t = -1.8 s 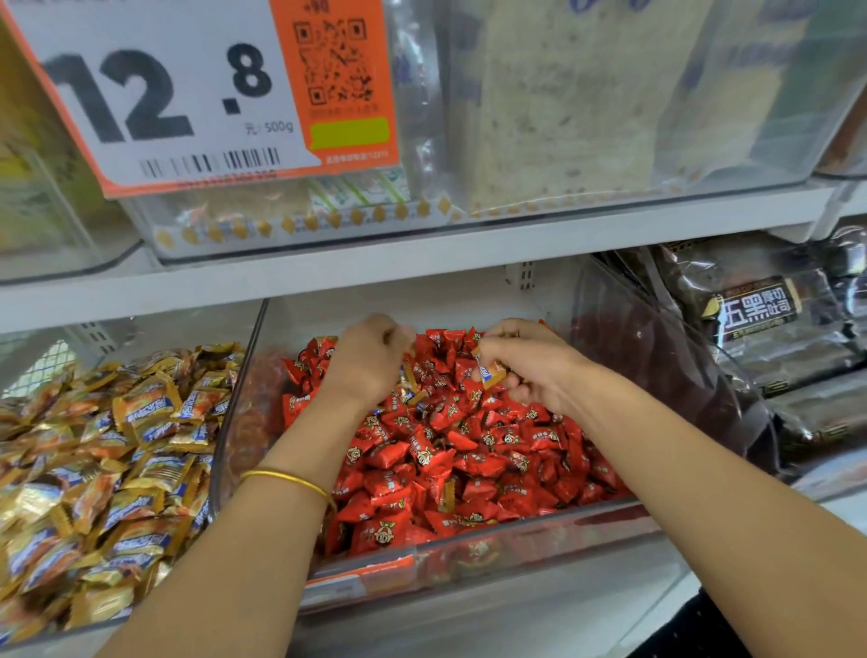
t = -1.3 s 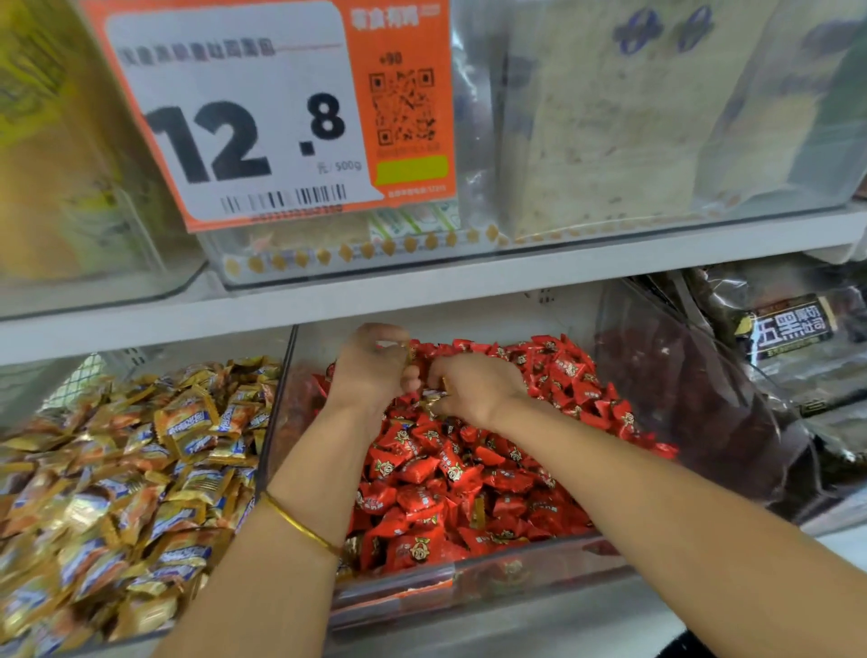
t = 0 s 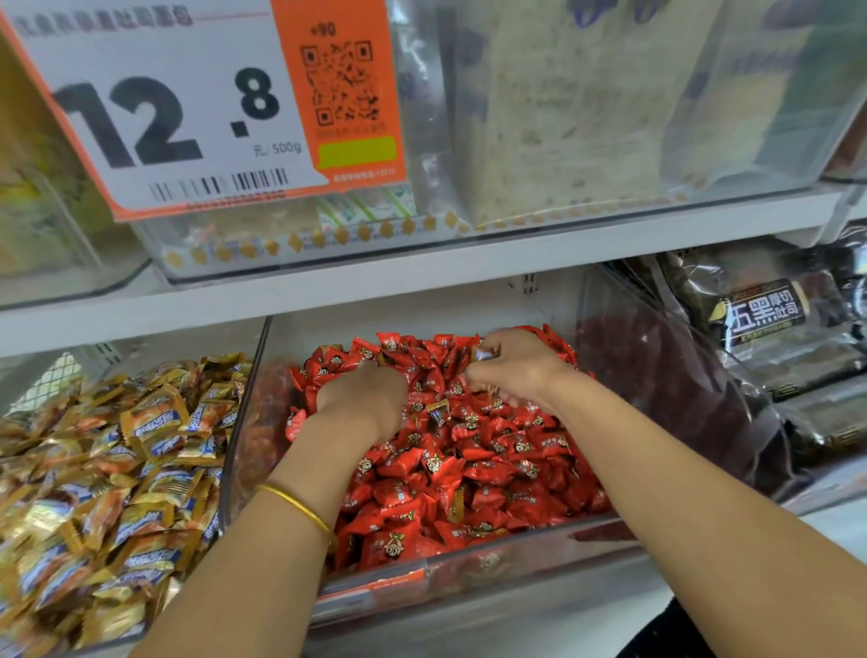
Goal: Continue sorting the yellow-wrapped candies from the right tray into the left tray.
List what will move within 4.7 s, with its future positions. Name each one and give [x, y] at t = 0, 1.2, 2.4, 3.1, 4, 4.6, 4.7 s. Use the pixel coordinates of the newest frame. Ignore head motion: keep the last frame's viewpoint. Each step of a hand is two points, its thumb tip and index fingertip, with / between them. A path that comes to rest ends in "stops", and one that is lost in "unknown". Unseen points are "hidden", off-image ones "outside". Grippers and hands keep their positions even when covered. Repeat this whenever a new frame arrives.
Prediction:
gold-wrapped candies: [484, 355] [506, 344] [269, 349] hidden hidden hidden hidden
gold-wrapped candies: hidden [427, 416] [205, 390] hidden hidden hidden hidden
left hand: [396, 413]/[396, 398] [430, 420]/[450, 423] [202, 411]/[187, 436] [243, 462]/[240, 399] [446, 523]/[471, 456] [440, 511]/[478, 454] [434, 502]/[476, 451]
right hand: [471, 376]/[476, 372] [481, 352]/[491, 347] [214, 366]/[249, 358] [323, 365]/[284, 335] [510, 491]/[507, 483] [495, 568]/[499, 540] [495, 568]/[491, 546]

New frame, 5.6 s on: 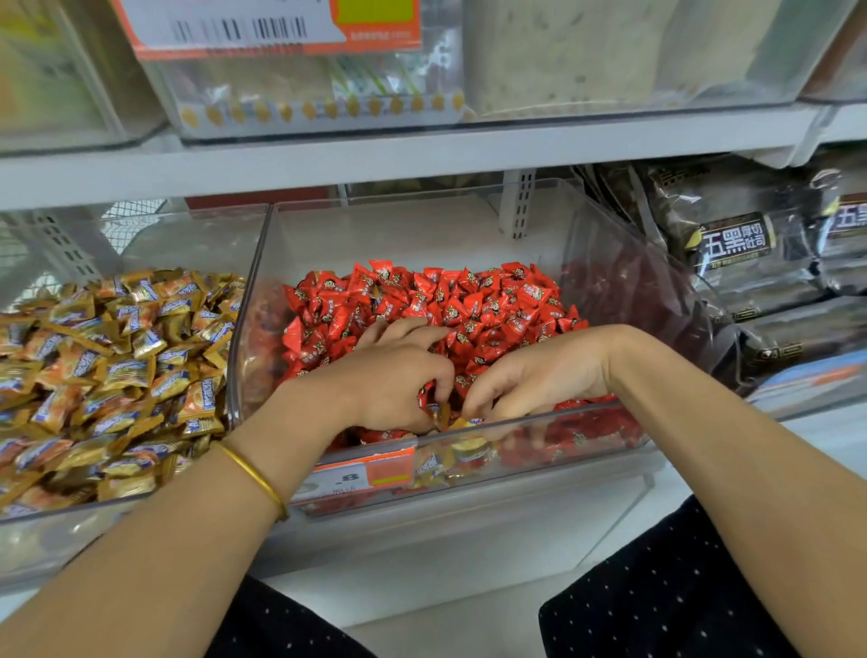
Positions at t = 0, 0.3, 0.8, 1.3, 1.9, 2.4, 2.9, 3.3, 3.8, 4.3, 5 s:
gold-wrapped candies: [440, 414] [444, 372] [438, 309] [423, 390] [429, 411] [435, 375] [407, 320] [392, 316] [396, 323] [400, 388] [424, 376]
gold-wrapped candies: hidden hidden [457, 457] [472, 400] [497, 359] [487, 403] [487, 368] [458, 408] [478, 391] [477, 415] [482, 397]
left hand: [435, 421]/[447, 398] [446, 383]/[445, 366] [442, 317]/[442, 299] [433, 407]/[447, 404] [438, 430]/[460, 425] [448, 369]/[447, 355] [411, 291]/[412, 288] [408, 302]/[420, 298] [414, 310]/[414, 288] [431, 409]/[442, 408] [444, 367]/[442, 368]
right hand: [479, 436]/[468, 446] [492, 426]/[477, 437] [449, 456]/[461, 459] [485, 418]/[490, 432] [502, 391]/[484, 384] [471, 459]/[468, 447] [473, 363]/[464, 352] [438, 462]/[435, 447] [478, 388]/[451, 379] [478, 466]/[445, 461] [475, 438]/[467, 433]

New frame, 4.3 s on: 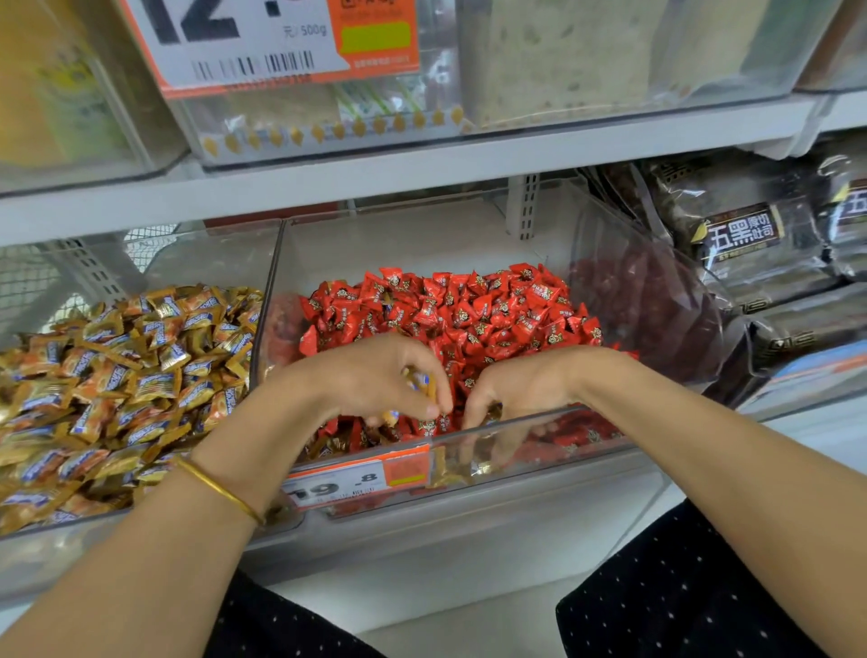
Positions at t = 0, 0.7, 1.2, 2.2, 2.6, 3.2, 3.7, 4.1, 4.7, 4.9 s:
gold-wrapped candies: [413, 391] [437, 379] [305, 299] hidden hidden hidden hidden hidden hidden hidden
gold-wrapped candies: [490, 415] [494, 397] [415, 298] hidden hidden hidden hidden hidden hidden hidden
gold-wrapped candies: hidden hidden hidden hidden [453, 363] [462, 362] [532, 298] [544, 294] hidden hidden
left hand: [445, 410]/[455, 409] [456, 369]/[454, 370] [321, 277]/[313, 277] [427, 334]/[444, 329] [415, 378]/[425, 341] [432, 372]/[436, 350] [468, 326]/[490, 309] [478, 343]/[486, 320] [502, 367]/[525, 346] [486, 378]/[513, 338]
right hand: [493, 465]/[460, 461] [489, 438]/[481, 433] [397, 299]/[389, 288] [447, 361]/[433, 359] [524, 336]/[508, 336] [455, 389]/[435, 366] [522, 299]/[511, 280] [547, 293]/[532, 276] [546, 346]/[532, 353] [551, 309]/[531, 316]

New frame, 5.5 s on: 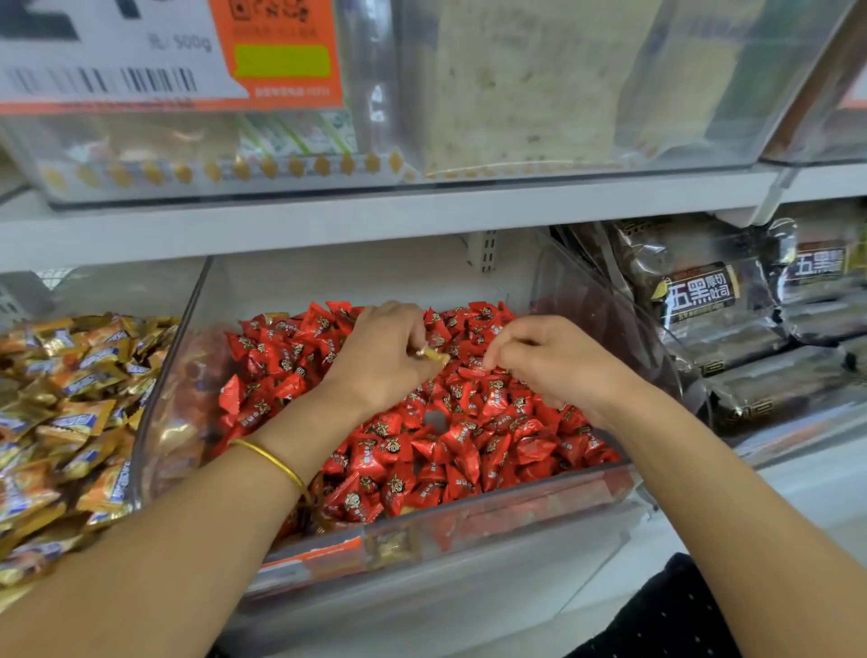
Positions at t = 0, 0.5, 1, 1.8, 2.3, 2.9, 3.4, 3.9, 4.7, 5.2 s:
gold-wrapped candies: hidden hidden hidden hidden [457, 436] [456, 454] [416, 479] [426, 477] [409, 464] [412, 446]
gold-wrapped candies: [432, 355] [392, 442] hidden hidden hidden [356, 382] [360, 459] [369, 458] [354, 404] [329, 398]
left hand: [445, 360]/[423, 350] [409, 456]/[438, 459] [391, 435]/[419, 410] [419, 433]/[448, 411] [399, 501]/[433, 466] [381, 418]/[368, 397] [364, 512]/[386, 518] [370, 515]/[383, 506] [366, 378]/[369, 383] [343, 365]/[372, 364]
right hand: [500, 354]/[481, 366] [471, 416]/[440, 426] [464, 413]/[441, 421] [463, 446]/[455, 437] [453, 445]/[459, 435] [420, 477]/[400, 493] [408, 544]/[400, 524] [424, 540]/[414, 522] [375, 513]/[349, 485] [404, 462]/[390, 458]

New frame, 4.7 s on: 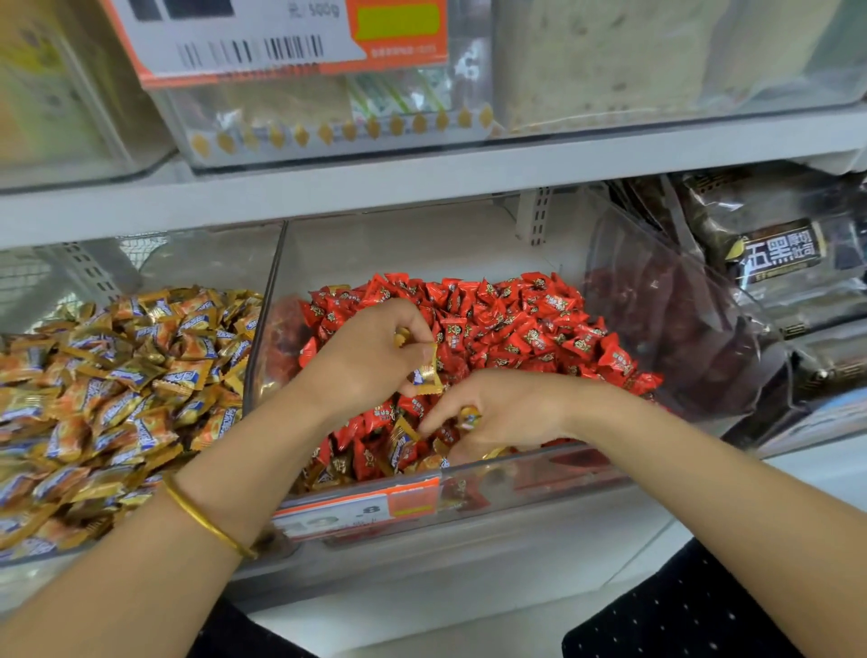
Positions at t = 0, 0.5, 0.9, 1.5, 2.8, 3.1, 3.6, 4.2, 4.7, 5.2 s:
gold-wrapped candies: [471, 423] [476, 406] [476, 418] [486, 483] hidden hidden hidden hidden hidden hidden
gold-wrapped candies: [420, 366] [399, 358] [413, 388] [402, 383] hidden hidden hidden hidden hidden hidden
gold-wrapped candies: hidden hidden hidden hidden hidden hidden hidden hidden [421, 366] [425, 388]
left hand: [431, 341]/[435, 346] [412, 327]/[439, 327] [418, 435]/[445, 425] [412, 424]/[419, 424] [109, 295]/[145, 285] [136, 294]/[173, 248] [302, 276]/[340, 254] [360, 337]/[387, 323] [342, 346]/[358, 355] [375, 328]/[399, 332]
right hand: [443, 465]/[416, 441] [469, 420]/[456, 415] [452, 425]/[432, 438] [435, 498]/[441, 502] [53, 308]/[120, 291] [312, 294]/[284, 263] [321, 409]/[305, 358] [423, 354]/[389, 335] [464, 343]/[446, 332] [423, 410]/[397, 374]

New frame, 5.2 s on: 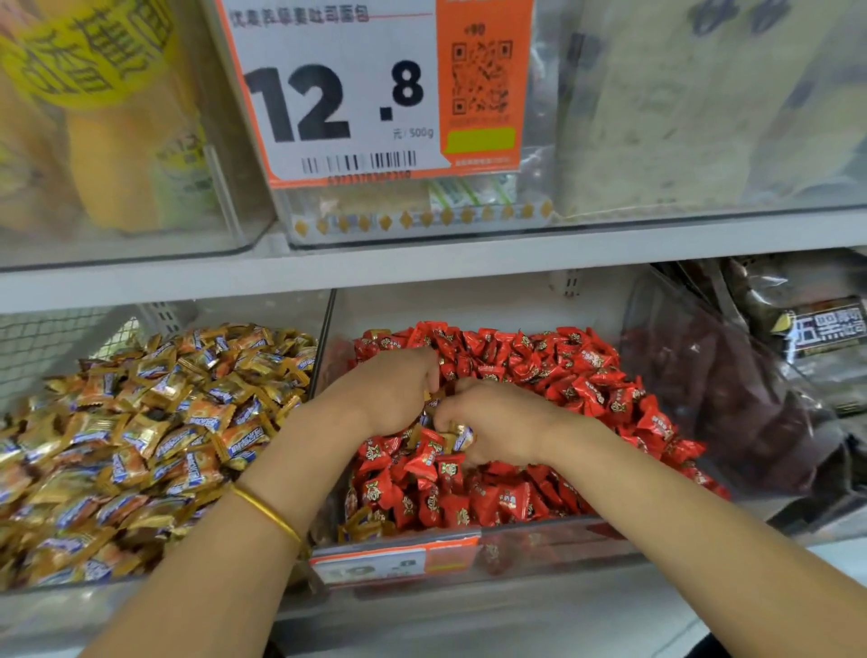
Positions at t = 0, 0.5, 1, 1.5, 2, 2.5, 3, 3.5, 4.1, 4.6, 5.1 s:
gold-wrapped candies: [459, 437] [500, 396] [473, 406] [485, 379] [526, 378] [524, 378] [499, 376] [474, 373] [232, 400] hidden hidden
gold-wrapped candies: [429, 404] [443, 428] [426, 363] [412, 368] [446, 403] [442, 401] [438, 399] [447, 365] hidden hidden hidden
left hand: [416, 376]/[438, 381] [428, 441]/[455, 419] [402, 365]/[407, 354] [434, 351]/[435, 336] [450, 409]/[472, 389] [442, 415]/[455, 398] [449, 367]/[456, 376] [454, 350]/[453, 344] [196, 355]/[177, 305] [360, 353]/[408, 320] [365, 342]/[411, 318]
right hand: [456, 460]/[432, 421] [482, 391]/[460, 372] [456, 418]/[463, 414] [471, 380]/[468, 374] [492, 336]/[489, 354] [488, 346]/[488, 358] [457, 412]/[450, 403] [461, 392]/[465, 375] [138, 339]/[196, 313] [485, 343]/[442, 330] [470, 384]/[459, 367]

